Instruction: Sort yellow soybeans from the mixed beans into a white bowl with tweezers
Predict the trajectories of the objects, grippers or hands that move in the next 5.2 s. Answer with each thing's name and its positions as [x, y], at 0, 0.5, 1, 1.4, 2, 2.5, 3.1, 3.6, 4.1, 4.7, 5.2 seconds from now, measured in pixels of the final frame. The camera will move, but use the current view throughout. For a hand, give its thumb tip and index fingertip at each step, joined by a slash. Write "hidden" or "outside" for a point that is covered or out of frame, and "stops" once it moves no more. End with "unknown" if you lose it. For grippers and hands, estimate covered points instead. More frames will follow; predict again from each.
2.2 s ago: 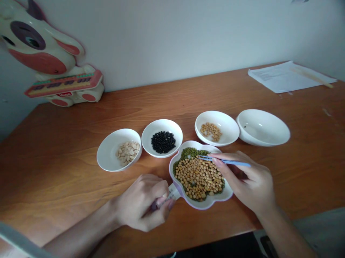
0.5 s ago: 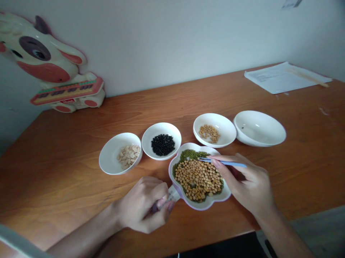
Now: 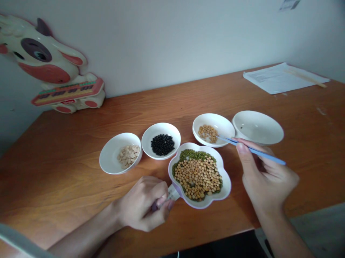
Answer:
blue tweezers: [251, 150] [236, 163] [232, 165] [232, 165] [231, 165] [230, 167] [230, 168] [231, 168] [258, 155] [238, 165] [244, 158]
right hand: [238, 151]/[238, 141] [225, 164]/[221, 160] [222, 165]/[218, 162] [222, 166]/[218, 163] [221, 165]/[218, 163] [221, 166]/[219, 165] [222, 167]/[218, 164] [223, 167]/[219, 165] [237, 154]/[241, 141] [226, 163]/[223, 158] [233, 158]/[232, 150]

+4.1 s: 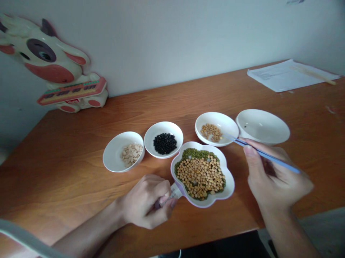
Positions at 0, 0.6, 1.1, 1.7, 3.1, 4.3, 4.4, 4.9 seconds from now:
blue tweezers: [263, 154] [241, 163] [248, 157] [240, 160] [248, 159] [229, 160] [229, 159] [239, 161]
right hand: [241, 152]/[245, 140] [229, 161]/[226, 157] [237, 157]/[235, 149] [231, 160]/[230, 158] [238, 157]/[239, 150] [225, 160]/[221, 159] [225, 160]/[220, 158] [230, 161]/[230, 156]

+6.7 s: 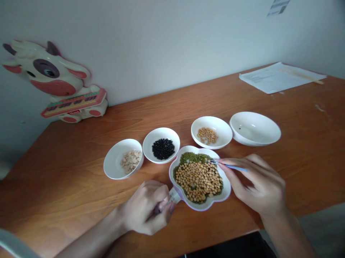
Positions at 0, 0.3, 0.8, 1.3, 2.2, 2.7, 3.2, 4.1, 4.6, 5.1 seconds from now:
blue tweezers: [229, 166] [246, 164] [248, 156] [226, 163] [256, 158] [231, 168] [209, 158] [212, 165] [211, 165] [209, 165]
right hand: [224, 166]/[220, 163] [232, 162]/[232, 158] [235, 157]/[236, 152] [221, 163]/[218, 160] [237, 156]/[240, 146] [224, 168]/[222, 164] [208, 161]/[203, 159] [206, 167]/[202, 165] [207, 168]/[202, 166] [205, 167]/[200, 164]

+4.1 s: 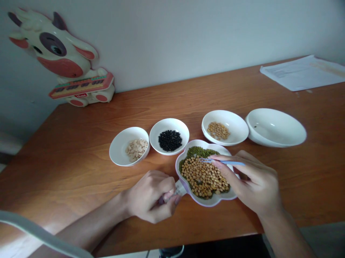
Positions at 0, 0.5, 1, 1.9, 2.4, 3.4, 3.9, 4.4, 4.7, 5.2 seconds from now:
blue tweezers: [223, 162] [222, 161] [220, 161] [273, 130] [275, 138] [285, 158] [278, 170] [242, 143] [244, 154] [248, 145]
left hand: [175, 197]/[166, 201] [175, 196]/[166, 201] [175, 197]/[165, 201] [176, 194]/[163, 200] [173, 191]/[165, 191] [177, 195]/[173, 172] [178, 195]/[174, 177] [191, 193]/[173, 197] [189, 188]/[164, 194] [186, 200]/[164, 201]
right hand: [216, 164]/[213, 160] [217, 164]/[213, 161] [215, 163]/[210, 160] [262, 132]/[258, 124] [271, 142]/[259, 133] [270, 160]/[269, 152] [265, 170]/[267, 167] [233, 146]/[228, 148] [239, 154]/[237, 157] [242, 145]/[230, 145]

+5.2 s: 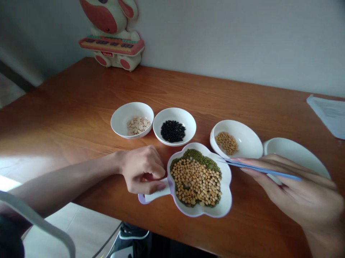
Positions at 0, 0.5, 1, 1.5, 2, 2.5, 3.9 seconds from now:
blue tweezers: [256, 169] [251, 181] [247, 179] [246, 182] [244, 183] [243, 180] [250, 175]
right hand: [248, 166]/[235, 160] [240, 179]/[231, 176] [238, 179]/[230, 178] [236, 182]/[229, 177] [235, 182]/[228, 180] [236, 178]/[229, 176] [240, 173]/[234, 170]

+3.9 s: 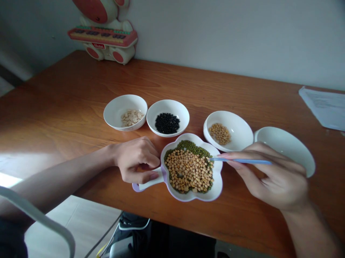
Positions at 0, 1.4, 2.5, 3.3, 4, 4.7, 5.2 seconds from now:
blue tweezers: [239, 161] [229, 160] [278, 155] [227, 160] [228, 160] [229, 159] [295, 145]
right hand: [230, 160]/[223, 156] [224, 160]/[215, 157] [250, 151]/[252, 140] [222, 161]/[216, 158] [223, 160]/[215, 157] [224, 159]/[216, 156] [265, 144]/[270, 130]

